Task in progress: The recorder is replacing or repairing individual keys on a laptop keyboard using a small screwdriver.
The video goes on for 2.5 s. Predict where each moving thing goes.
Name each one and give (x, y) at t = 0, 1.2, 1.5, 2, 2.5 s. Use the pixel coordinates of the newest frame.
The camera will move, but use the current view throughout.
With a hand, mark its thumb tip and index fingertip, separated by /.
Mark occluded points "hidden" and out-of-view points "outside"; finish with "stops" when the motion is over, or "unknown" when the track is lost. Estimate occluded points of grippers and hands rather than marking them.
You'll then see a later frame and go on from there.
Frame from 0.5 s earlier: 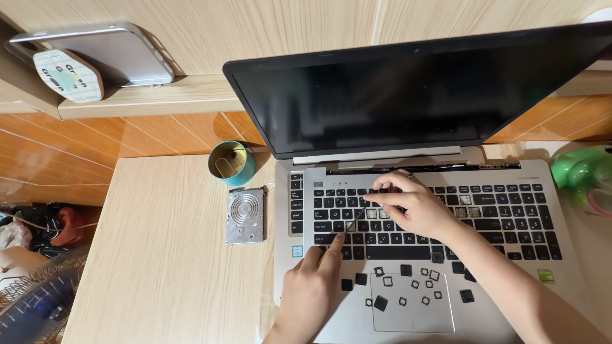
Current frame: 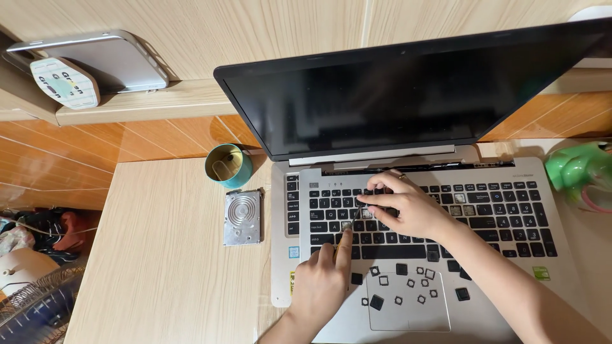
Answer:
small yellow-handled screwdriver: (345, 232) (323, 239) (329, 236) (328, 247) (326, 260)
black keycap: (360, 202) (360, 202) (359, 200) (360, 197) (386, 247)
left hand: (340, 268)/(344, 229) (323, 244)/(322, 228) (328, 244)/(330, 229) (343, 217)/(343, 213) (332, 265)/(339, 267)
right hand: (371, 210)/(358, 199) (361, 211)/(362, 200) (361, 206)/(363, 197) (363, 191)/(367, 187) (400, 247)/(391, 251)

